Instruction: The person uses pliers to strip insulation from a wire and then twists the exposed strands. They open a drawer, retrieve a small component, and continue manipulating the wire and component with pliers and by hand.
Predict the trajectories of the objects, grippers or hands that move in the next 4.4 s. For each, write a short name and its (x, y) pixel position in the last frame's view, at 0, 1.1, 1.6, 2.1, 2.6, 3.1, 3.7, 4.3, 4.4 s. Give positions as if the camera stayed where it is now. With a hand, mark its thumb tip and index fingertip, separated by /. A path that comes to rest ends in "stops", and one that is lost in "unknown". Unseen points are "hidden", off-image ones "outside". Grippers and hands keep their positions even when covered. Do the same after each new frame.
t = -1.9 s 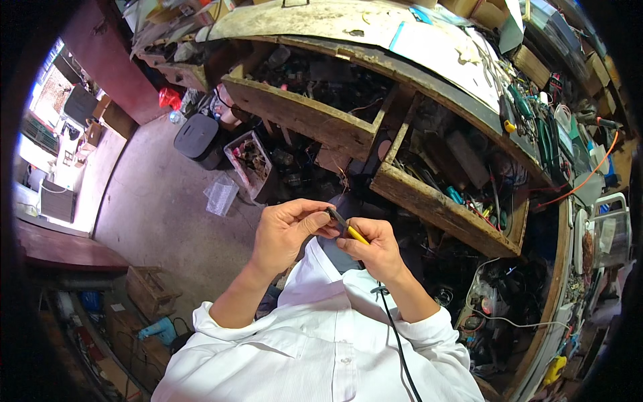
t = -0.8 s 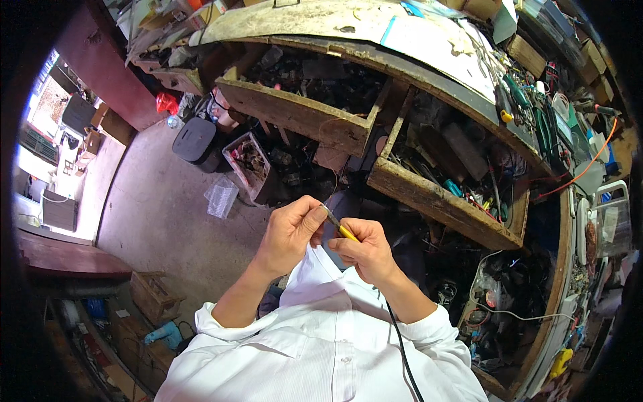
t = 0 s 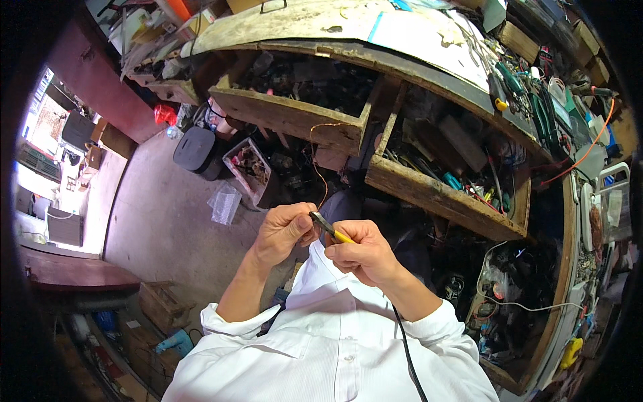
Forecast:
yellow-handled pliers: (334, 231) (345, 231) (342, 224) (404, 154) (462, 83) stops
small coil component with thin copper wire: (313, 215) (316, 215) (297, 207) (298, 194) (299, 194) (299, 202) (289, 212) (271, 211) (271, 211)
left hand: (301, 222)/(313, 234) (312, 221)/(312, 219) (288, 209)/(290, 205) (282, 195)/(288, 186) (293, 201)/(293, 191) (298, 210)/(295, 202) (286, 222)/(281, 210) (269, 218)/(261, 210) (270, 218)/(262, 211)
right hand: (327, 253)/(342, 254) (340, 248)/(362, 246) (337, 241)/(352, 238) (463, 84)/(474, 87) (314, 206)/(312, 190) (326, 193)/(328, 188) (321, 202)/(325, 197) (288, 224)/(279, 206) (288, 225)/(280, 208)

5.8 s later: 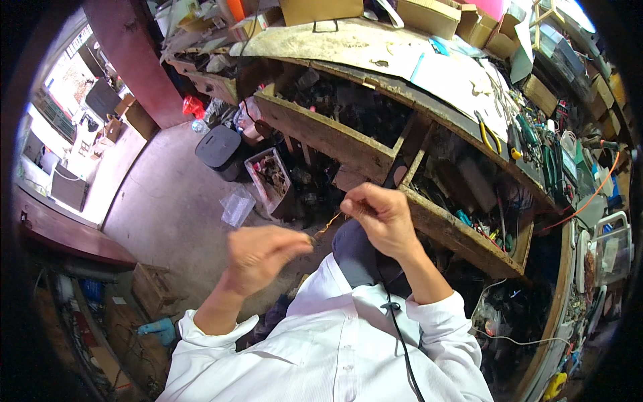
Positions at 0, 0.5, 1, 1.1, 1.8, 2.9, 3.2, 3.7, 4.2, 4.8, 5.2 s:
small coil component with thin copper wire: (318, 236) (308, 222) (323, 244) (308, 230) (305, 241) (308, 227) (303, 225) (292, 221) (306, 231) (312, 241) (302, 231)
left hand: (302, 242)/(299, 234) (304, 229)/(300, 220) (314, 242)/(312, 235) (305, 235)/(302, 228) (299, 248)/(296, 241) (299, 234)/(299, 226) (297, 232)/(297, 223) (287, 228)/(290, 223) (297, 236)/(299, 230) (299, 241)/(301, 237) (293, 234)/(296, 230)
right hand: (339, 215)/(342, 211) (316, 235)/(313, 219) (329, 227)/(331, 218) (329, 233)/(328, 226) (340, 218)/(340, 211) (315, 234)/(320, 229) (321, 236)/(317, 228) (326, 238)/(325, 230) (310, 244)/(306, 225) (331, 224)/(332, 219) (315, 243)/(310, 225)

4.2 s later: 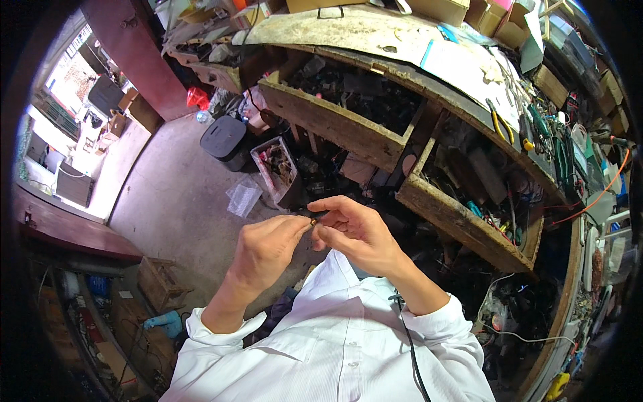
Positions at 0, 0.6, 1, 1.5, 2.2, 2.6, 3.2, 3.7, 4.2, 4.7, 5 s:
small coil component with thin copper wire: (313, 222) (319, 232) (309, 222) (303, 219) (315, 222) (308, 218) (299, 223) (317, 232) (295, 213) (305, 219) (318, 239)
left hand: (305, 227)/(306, 221) (307, 232)/(308, 228) (301, 225)/(303, 221) (297, 224)/(298, 219) (306, 228)/(308, 220) (302, 226)/(301, 217) (295, 231)/(294, 221) (307, 236)/(306, 228) (290, 226)/(291, 217) (298, 226)/(296, 217) (308, 241)/(309, 232)
right hand: (318, 236)/(313, 216) (340, 215)/(341, 209) (323, 234)/(318, 216) (328, 227)/(333, 221) (324, 228)/(325, 218) (335, 218)/(335, 211) (348, 213)/(345, 202) (331, 222)/(330, 213) (339, 218)/(341, 212) (326, 229)/(327, 221) (322, 223)/(327, 218)

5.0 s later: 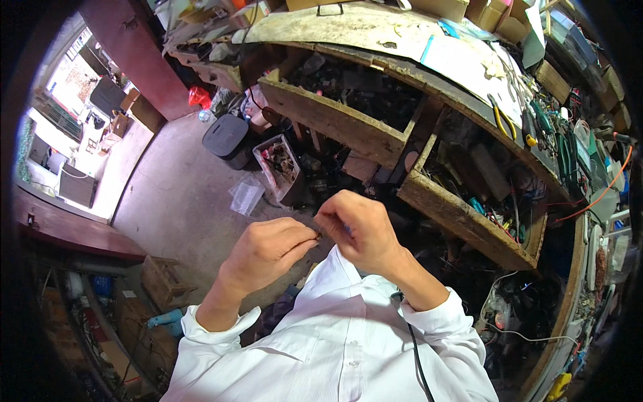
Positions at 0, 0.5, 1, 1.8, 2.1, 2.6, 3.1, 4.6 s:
small coil component with thin copper wire: (318, 236) (305, 221) (307, 216) (311, 217) (309, 214) (317, 223) (317, 211) (324, 220)
left hand: (309, 238)/(309, 229) (298, 229)/(298, 219) (299, 223)/(302, 215) (306, 227)/(307, 218) (304, 219)/(302, 211) (311, 231)/(312, 220) (311, 218)/(311, 208) (315, 224)/(320, 220)
right hand: (322, 221)/(327, 215) (330, 215)/(338, 210) (319, 224)/(323, 218) (327, 220)/(327, 216) (324, 224)/(325, 217) (330, 236)/(330, 226) (331, 215)/(334, 210) (331, 212)/(330, 213)

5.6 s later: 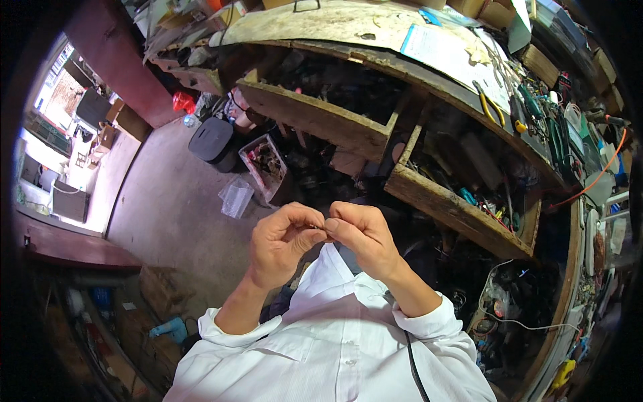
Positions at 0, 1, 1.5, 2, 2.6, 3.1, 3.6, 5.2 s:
small coil component with thin copper wire: (325, 228) (335, 227) (341, 227) (333, 214) (336, 209) (313, 202) (321, 208) (303, 209)
left hand: (318, 235)/(317, 221) (312, 268)/(306, 259) (329, 240)/(337, 221) (305, 206)/(315, 202) (328, 216)/(331, 207) (301, 201)/(309, 195) (312, 209)/(313, 205) (297, 215)/(296, 209)
right hand: (324, 224)/(342, 238) (309, 256)/(343, 266) (341, 208)/(355, 232) (339, 194)/(373, 216) (341, 193)/(369, 216) (334, 213)/(364, 235) (340, 213)/(372, 233) (373, 194)/(384, 203)

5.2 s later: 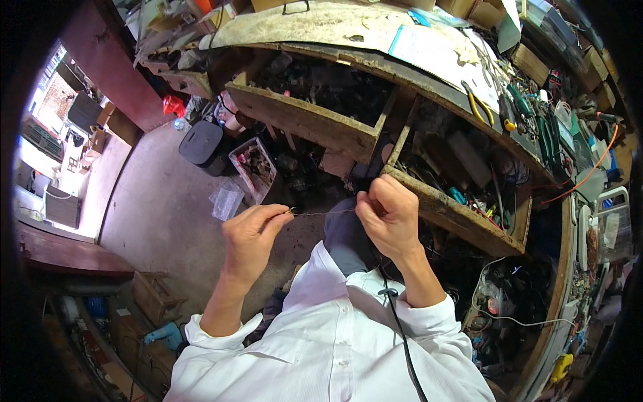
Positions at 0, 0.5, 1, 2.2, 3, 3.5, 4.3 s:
small coil component with thin copper wire: (292, 211) (303, 217) (305, 220) (301, 226) (302, 235) stops
left hand: (287, 218)/(286, 212) (297, 223)/(294, 214) (294, 222)/(296, 217) (295, 232)/(293, 227) (296, 237)/(296, 234) (293, 235)/(296, 236) (299, 244)/(295, 236)
right hand: (363, 196)/(374, 205) (311, 221)/(307, 217) (319, 226)/(321, 218) (312, 233)/(309, 220) (318, 224)/(321, 217) (327, 219)/(328, 216) (315, 239)/(308, 228)

